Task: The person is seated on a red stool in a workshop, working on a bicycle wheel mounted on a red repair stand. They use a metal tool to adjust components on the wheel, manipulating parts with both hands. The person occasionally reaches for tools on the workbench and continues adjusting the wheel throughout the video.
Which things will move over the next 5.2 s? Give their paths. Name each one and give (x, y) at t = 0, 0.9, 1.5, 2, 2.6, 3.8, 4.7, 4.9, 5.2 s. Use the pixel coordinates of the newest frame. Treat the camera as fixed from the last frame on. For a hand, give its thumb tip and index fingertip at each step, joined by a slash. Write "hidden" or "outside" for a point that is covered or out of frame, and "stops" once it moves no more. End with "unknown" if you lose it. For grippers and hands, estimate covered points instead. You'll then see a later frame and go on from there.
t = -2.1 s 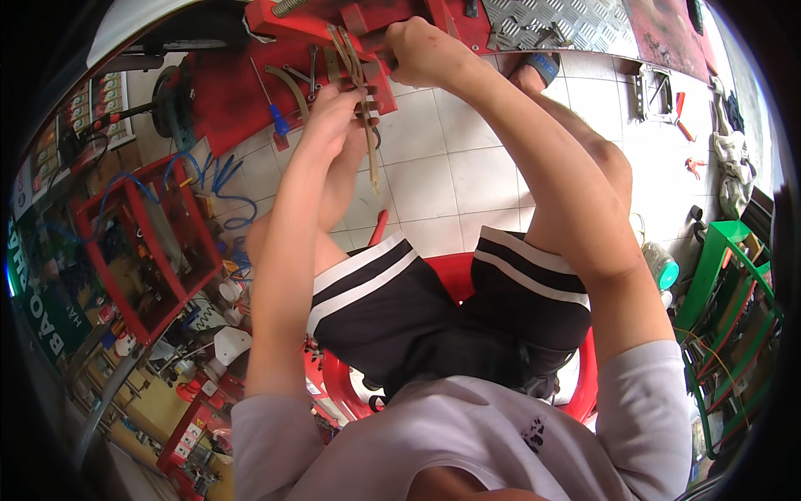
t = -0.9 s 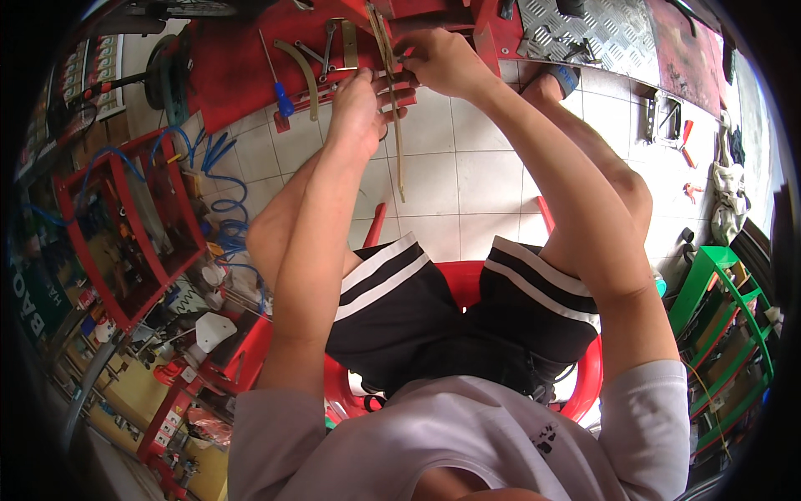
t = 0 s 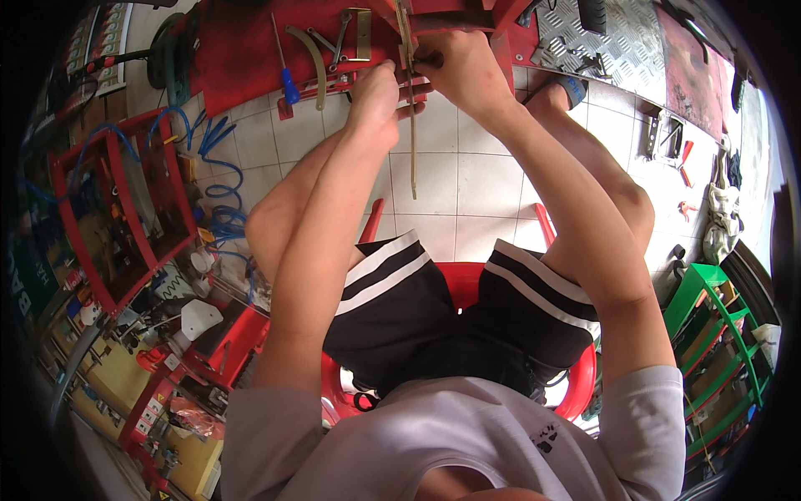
long curved brass-colored metal strip: (412, 108) (409, 107) (392, 98) (394, 99) (397, 109) (400, 112) (405, 127) stops
left hand: (392, 62)/(413, 66) (374, 57)/(394, 64) (353, 48)/(376, 55) (363, 47)/(383, 55) (374, 51)/(397, 61) (377, 56)/(400, 66) (388, 58)/(399, 66) stops

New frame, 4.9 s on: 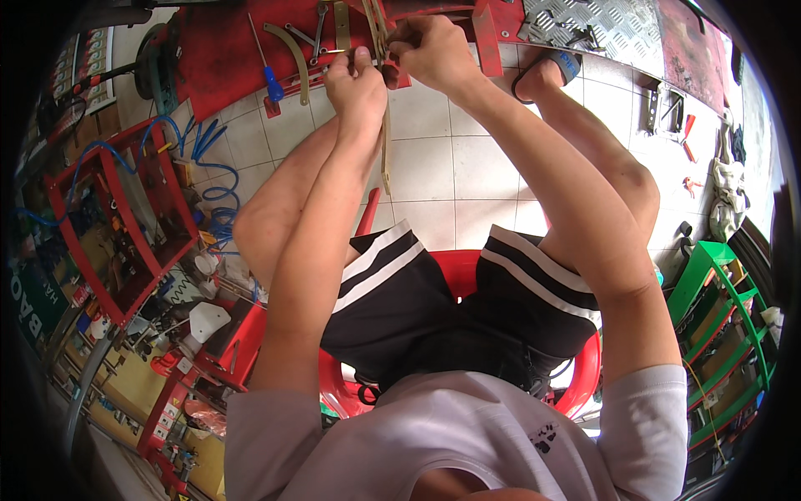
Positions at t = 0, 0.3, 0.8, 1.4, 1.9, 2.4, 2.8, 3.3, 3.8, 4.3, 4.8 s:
long curved brass-colored metal strip: (387, 115) (388, 115) (388, 113) (381, 106) (391, 98) (402, 104) (389, 96) (375, 105) (372, 108) (378, 110) (386, 110)

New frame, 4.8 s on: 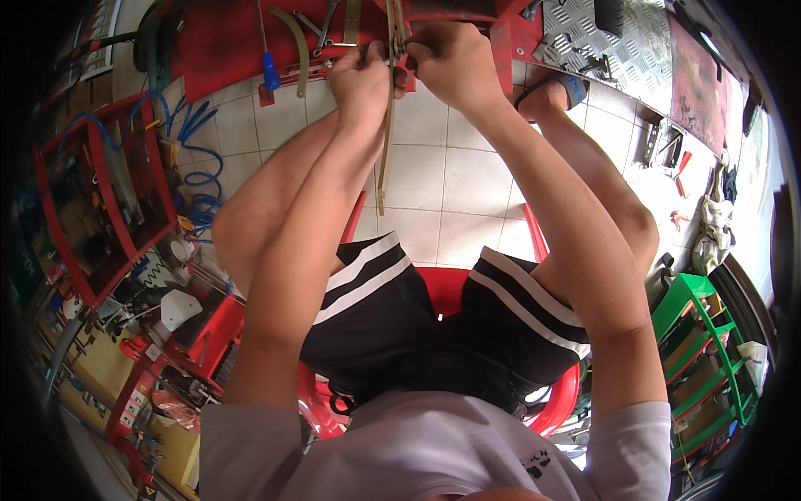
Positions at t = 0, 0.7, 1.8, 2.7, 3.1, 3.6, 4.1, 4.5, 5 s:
long curved brass-colored metal strip: (389, 115) (397, 116) (394, 121) (394, 125) (395, 128) (396, 127) (398, 127) (423, 97) (416, 77)
left hand: (377, 44)/(392, 49) (378, 44)/(394, 46) (367, 41)/(379, 47) (369, 40)/(380, 46) (371, 37)/(379, 41) (368, 40)/(377, 43) (373, 40)/(384, 46) (388, 41)/(392, 44) (377, 49)/(373, 50)
right hand: (415, 47)/(411, 45) (410, 49)/(412, 48) (409, 45)/(408, 48) (413, 47)/(413, 50) (415, 46)/(412, 44) (409, 39)/(413, 48) (407, 35)/(412, 43) (421, 37)/(423, 56) (418, 49)/(410, 48)

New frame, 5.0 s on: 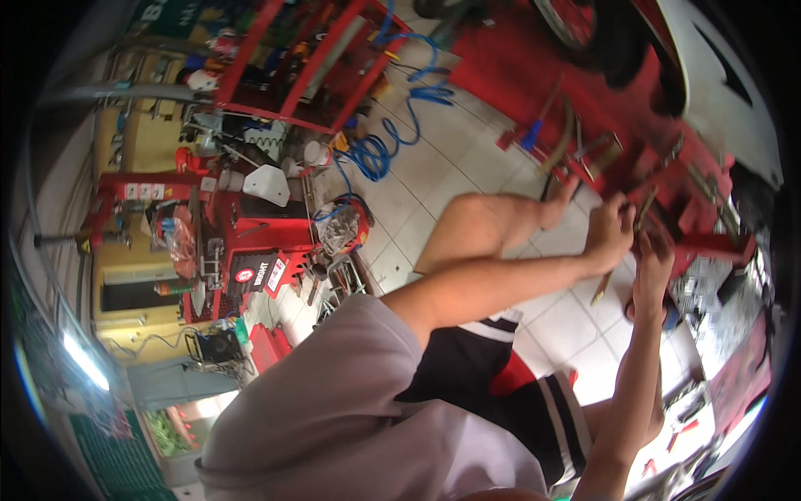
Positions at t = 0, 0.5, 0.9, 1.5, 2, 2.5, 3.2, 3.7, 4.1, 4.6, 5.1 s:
long curved brass-colored metal strip: (630, 244) (623, 245) (614, 244) (613, 247) (613, 249) (629, 231) (637, 241) (618, 248) stops
left hand: (629, 210)/(626, 207) (639, 205)/(636, 208) (633, 205)/(632, 213) (634, 203)/(634, 212) (634, 206)/(633, 213) (639, 210)/(637, 221) (640, 217)/(647, 219) (636, 215)/(638, 220) (626, 211)/(623, 211) (629, 212)/(628, 210) (630, 213)/(631, 209)

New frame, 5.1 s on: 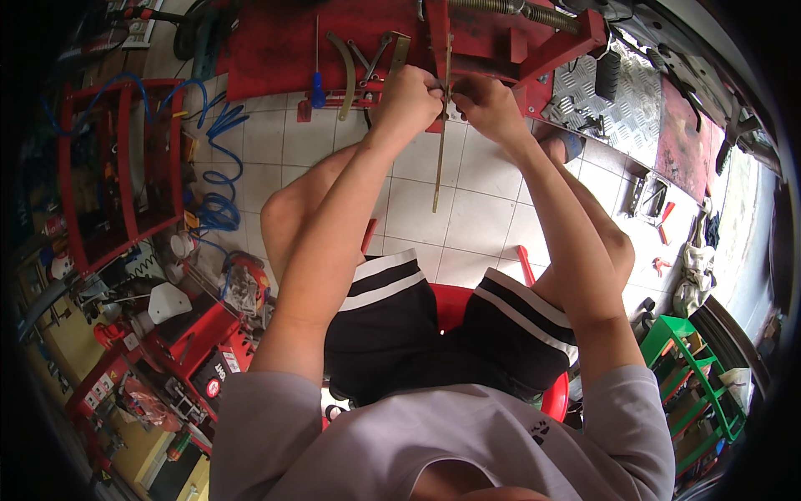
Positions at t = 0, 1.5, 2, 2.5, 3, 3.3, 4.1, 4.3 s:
long curved brass-colored metal strip: (443, 129) (444, 129) (456, 111) (466, 120) (460, 124) (458, 111) (430, 128) (434, 126)
left hand: (435, 93)/(435, 88) (437, 94)/(434, 97) (445, 96)/(439, 87) (454, 92)/(446, 85) (448, 99)/(446, 87) (443, 99)/(443, 94) (428, 97)/(433, 89) (430, 95)/(435, 87)
right hand: (457, 94)/(457, 91) (460, 95)/(453, 91) (462, 90)/(456, 92) (473, 87)/(467, 91) (466, 90)/(460, 81) (461, 88)/(461, 84) (448, 93)/(452, 109) (448, 92)/(453, 106)

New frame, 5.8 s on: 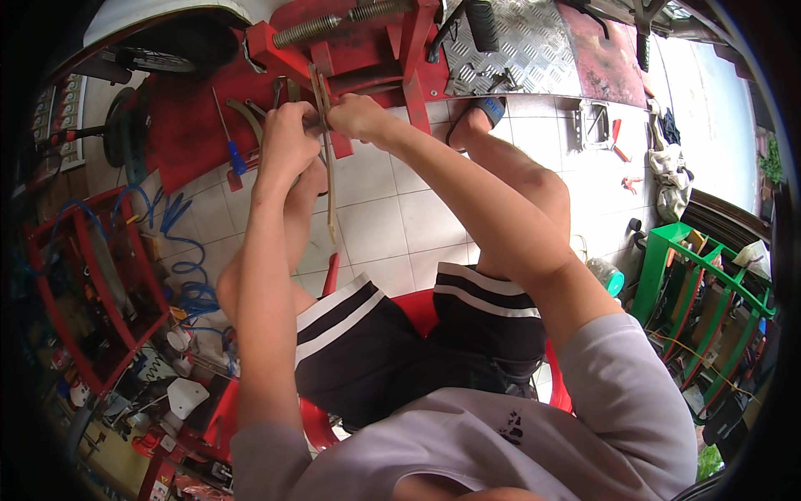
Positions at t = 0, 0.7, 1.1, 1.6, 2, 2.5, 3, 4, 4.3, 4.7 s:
long curved brass-colored metal strip: (329, 155) (336, 156) (324, 157) (316, 158) (337, 159) (332, 159) (327, 164) (322, 169) (354, 165) (350, 139)
left hand: (309, 127)/(315, 120) (318, 125)/(320, 121) (313, 130)/(313, 127) (307, 131)/(308, 127) (315, 135)/(315, 124) (325, 111)/(310, 128) (329, 123)/(309, 129) (332, 127)/(312, 131) (354, 122)/(333, 134) (247, 94)/(247, 107)
right hand: (333, 118)/(336, 124) (340, 127)/(339, 125) (331, 134)/(333, 134) (319, 131)/(324, 129) (335, 129)/(339, 127) (388, 140)/(393, 139) (385, 139)/(387, 136) (385, 146)/(391, 139) (394, 145)/(399, 141) (387, 134)/(388, 130)

